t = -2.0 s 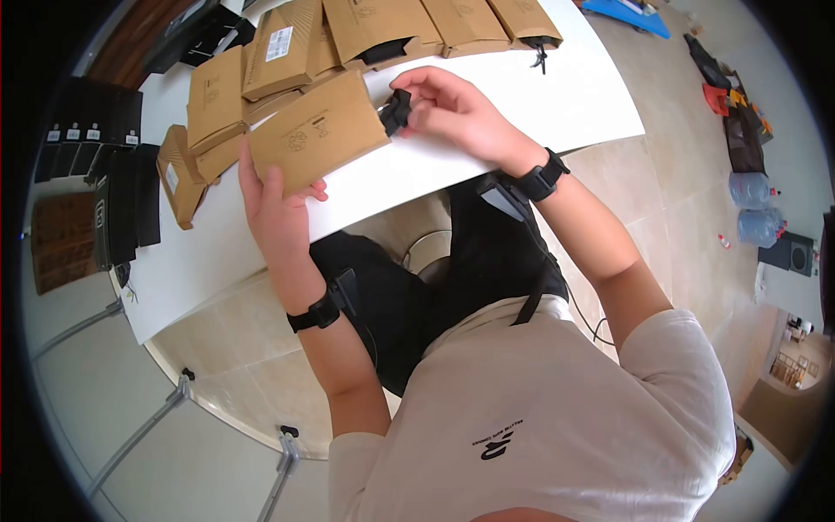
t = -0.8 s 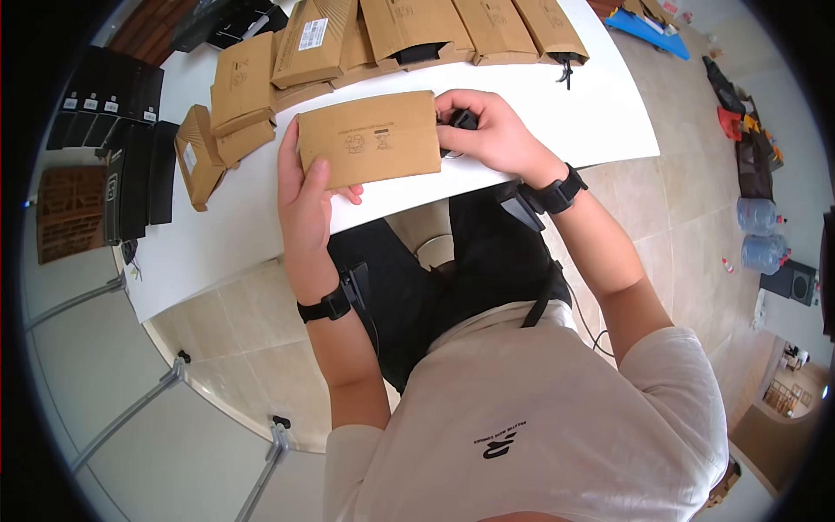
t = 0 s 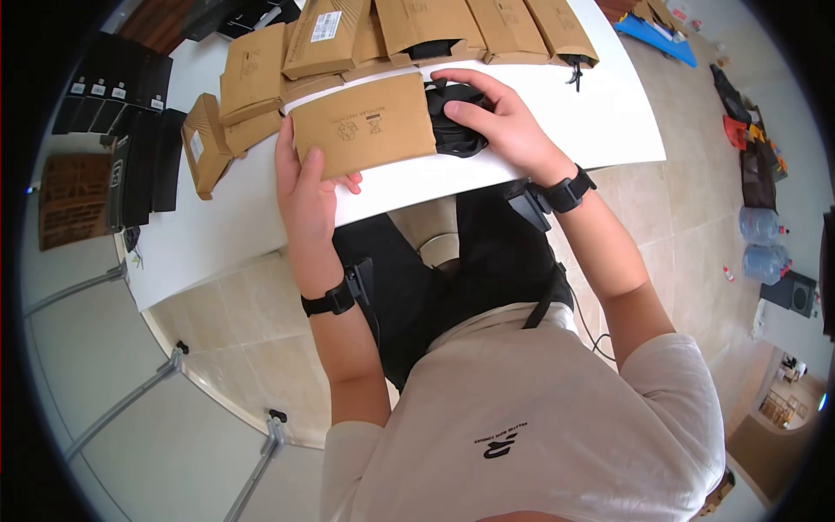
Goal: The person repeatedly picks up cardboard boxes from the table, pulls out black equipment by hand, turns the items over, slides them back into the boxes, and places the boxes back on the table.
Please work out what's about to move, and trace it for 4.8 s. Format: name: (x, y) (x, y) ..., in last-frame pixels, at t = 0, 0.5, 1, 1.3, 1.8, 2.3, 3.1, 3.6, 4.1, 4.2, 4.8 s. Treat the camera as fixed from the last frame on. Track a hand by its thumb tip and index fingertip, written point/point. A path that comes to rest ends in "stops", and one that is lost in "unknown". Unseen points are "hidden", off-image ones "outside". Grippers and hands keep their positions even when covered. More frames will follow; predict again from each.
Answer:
brown cardboard box: (364, 125) (342, 151) (329, 169) stops
black strap harness: (458, 119) (443, 112) (450, 107) (409, 152) (425, 186) (402, 222) (389, 191) (357, 243) (396, 232) (408, 228) (400, 236)
left hand: (312, 147)/(296, 115) (300, 177)/(280, 165) (373, 187)/(334, 148) (416, 156)/(384, 124) (415, 191)/(399, 147) (290, 189)/(304, 180) (406, 187)/(395, 152) (299, 195)/(304, 190) (412, 216)/(412, 204) (430, 229)/(427, 203) (444, 221)/(429, 212)
right hand: (449, 107)/(434, 83) (458, 96)/(447, 80) (472, 97)/(464, 74) (433, 172)/(438, 132) (445, 172)/(448, 121) (452, 219)/(450, 182) (413, 254)/(408, 212) (425, 280)/(411, 242) (450, 273)/(441, 232) (445, 264)/(441, 222) (441, 249)/(435, 180)

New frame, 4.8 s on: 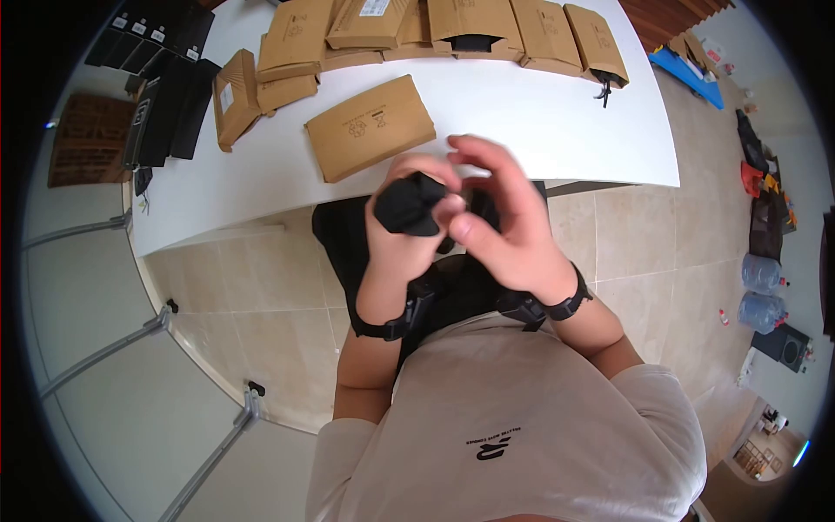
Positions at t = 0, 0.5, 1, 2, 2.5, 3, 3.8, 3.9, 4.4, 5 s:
brown cardboard box: (369, 127) (369, 127) (369, 127) (369, 127) (364, 115) (389, 105) (400, 109) (399, 109) (387, 100) (398, 106)
black strap harness: (417, 206) (452, 213) (430, 214) (473, 157) (459, 97) (474, 102) (462, 106) (465, 105) (460, 95) (466, 106)
left hand: (463, 199)/(450, 188) (495, 224)/(469, 169) (465, 220)/(431, 179) (422, 195)/(343, 114) (372, 163)/(312, 107) (386, 154)/(329, 90) (391, 156)/(348, 90) (391, 155)/(348, 91) (388, 152)/(339, 89) (392, 151)/(346, 92)
right hand: (457, 223)/(462, 155) (456, 223)/(443, 174) (454, 219)/(429, 194) (473, 137)/(447, 118) (446, 73)/(423, 73) (453, 89)/(445, 82) (448, 90)/(448, 82) (448, 92)/(452, 83) (451, 85)/(440, 83) (448, 93)/(450, 81)

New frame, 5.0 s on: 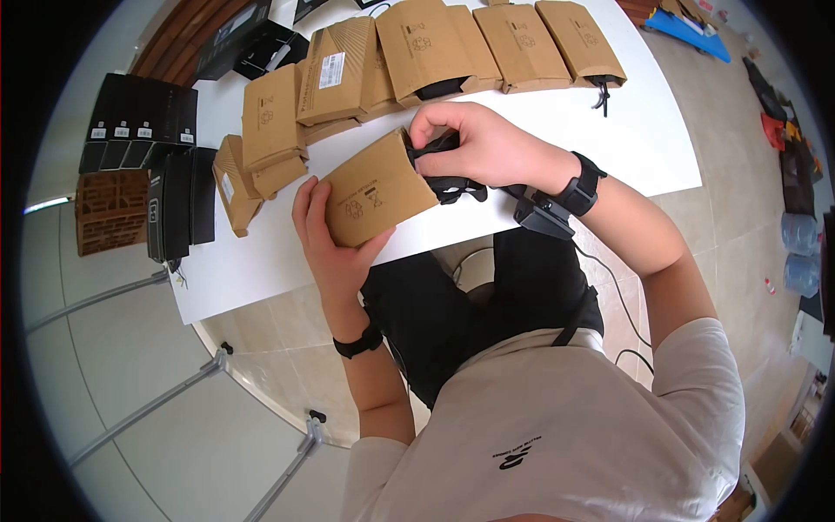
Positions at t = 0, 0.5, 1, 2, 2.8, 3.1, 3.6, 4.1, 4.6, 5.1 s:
brown cardboard box: (376, 191) (371, 184) (375, 191) (364, 186) (385, 192) (362, 183) (369, 187) (369, 189) (380, 198) (386, 214)
black strap harness: (445, 172) (436, 169) (437, 165) (423, 151) (436, 176) (402, 159) (400, 153) hidden hidden hidden
left hand: (388, 224)/(325, 184) (383, 224)/(321, 180) (381, 229)/(326, 184) (375, 229)/(319, 182) (389, 234)/(337, 179) (373, 231)/(315, 183) (374, 234)/(315, 182) (376, 232)/(319, 183) (378, 242)/(333, 185) (381, 261)/(344, 197)
right hand: (423, 163)/(422, 148) (441, 197)/(405, 152) (431, 176)/(410, 156) (425, 172)/(398, 141) (427, 192)/(404, 181) (428, 156)/(405, 152) (427, 160)/(403, 146) (431, 192)/(401, 158) (412, 172)/(401, 148) (416, 208)/(436, 173)

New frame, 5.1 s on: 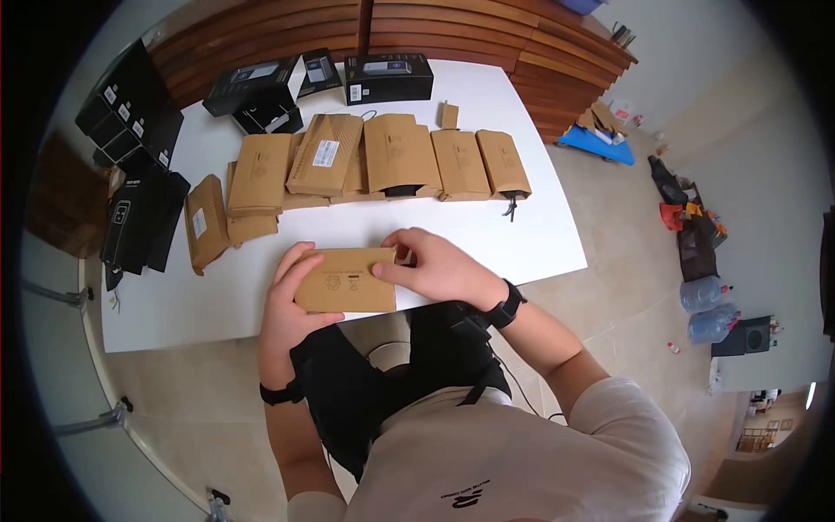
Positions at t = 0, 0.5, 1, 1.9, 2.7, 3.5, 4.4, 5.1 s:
brown cardboard box: (346, 279) (411, 249) (476, 149) (461, 152) stops
black strap harness: hidden hidden (492, 188) (474, 190) stops
brown cardboard box: (397, 154) (397, 154) (397, 154) (396, 155) (404, 185) (322, 244) (290, 253) (298, 255)
flat black folded strap: (402, 191) (402, 191) (402, 191) (401, 192) (423, 223) hidden (341, 242) (356, 245)
left hand: (337, 317)/(320, 257) (313, 299)/(297, 239) (311, 287)/(306, 251) (309, 278)/(306, 249) (307, 278)/(306, 250) (282, 245)/(286, 231) (255, 265)/(266, 240) (266, 261)/(272, 241)
right hand: (379, 273)/(391, 252) (453, 250)/(444, 224) (490, 158)/(509, 155) (417, 194)/(437, 194) (448, 207)/(454, 217) (383, 223)/(381, 219) (355, 246)/(337, 226) (368, 261)/(361, 243)

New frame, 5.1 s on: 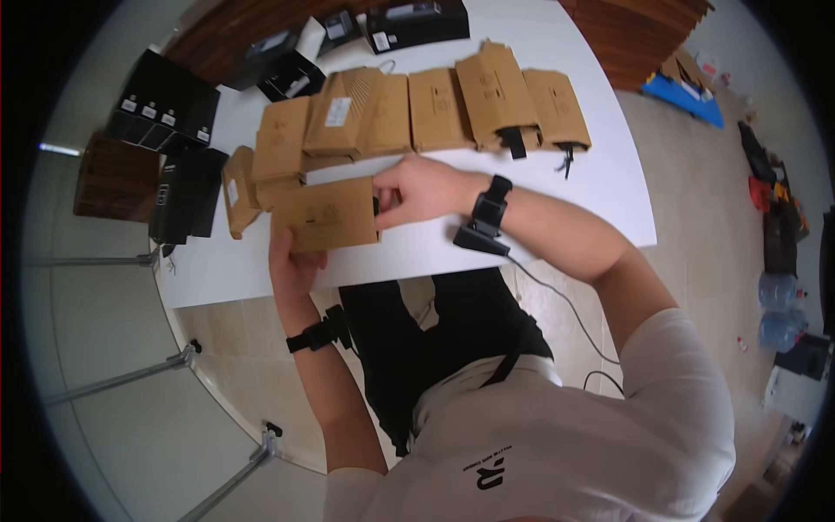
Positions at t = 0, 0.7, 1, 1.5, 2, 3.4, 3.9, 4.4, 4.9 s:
brown cardboard box: (326, 215) (328, 215) (328, 211) (326, 211) (322, 207) (322, 209) (307, 209) stops
flat black folded strap: (377, 205) (378, 203) (380, 200) (371, 194) (373, 182) (378, 155) (388, 126) (406, 112) (375, 186)
left hand: (282, 228)/(295, 205) (281, 230)/(293, 202) (272, 233)/(295, 205) (274, 234)/(284, 205) (273, 232)/(279, 204) (278, 233)/(286, 204) (268, 234)/(273, 208) stops
right hand: (381, 225)/(377, 205) (382, 221)/(383, 204) (385, 218)/(386, 201) (385, 203)/(382, 184) (370, 208)/(365, 165) (383, 153)/(383, 139) (408, 119)/(398, 105) (432, 100)/(411, 93) (376, 168)/(367, 155)

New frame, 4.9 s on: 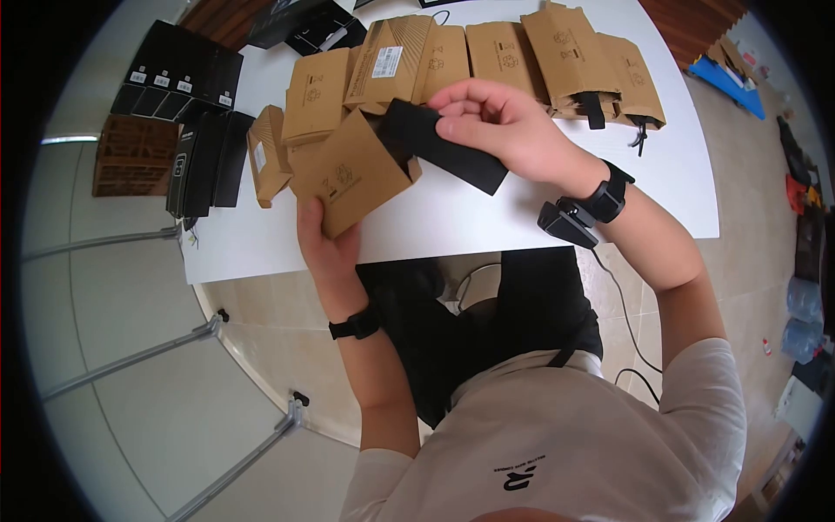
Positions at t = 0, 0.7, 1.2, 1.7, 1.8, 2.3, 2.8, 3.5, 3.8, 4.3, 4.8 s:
brown cardboard box: (351, 175) (366, 174) (379, 179) (375, 182) (379, 182) (378, 188) (390, 188) (387, 190) (406, 215) (492, 23) (488, 42)
flat black folded strap: (442, 146) (439, 153) (433, 157) (427, 167) (429, 168) (434, 178) (445, 177) (437, 182) hidden hidden hidden
left hand: (306, 200)/(315, 168) (318, 195)/(329, 168) (326, 195)/(335, 169) (316, 197)/(337, 175) (319, 198)/(341, 177) (317, 195)/(338, 166) (334, 196)/(347, 157) (325, 194)/(346, 159) (340, 200)/(361, 159) (323, 195)/(353, 155) (323, 195)/(352, 158)
right hand: (445, 124)/(431, 108) (459, 136)/(434, 109) (437, 164)/(429, 139) (443, 171)/(422, 149) (442, 171)/(424, 150) (438, 167)/(461, 179) (444, 168)/(473, 177) (446, 156)/(444, 144) (441, 198)/(423, 164) (509, 37)/(522, 16) (505, 55)/(534, 46)

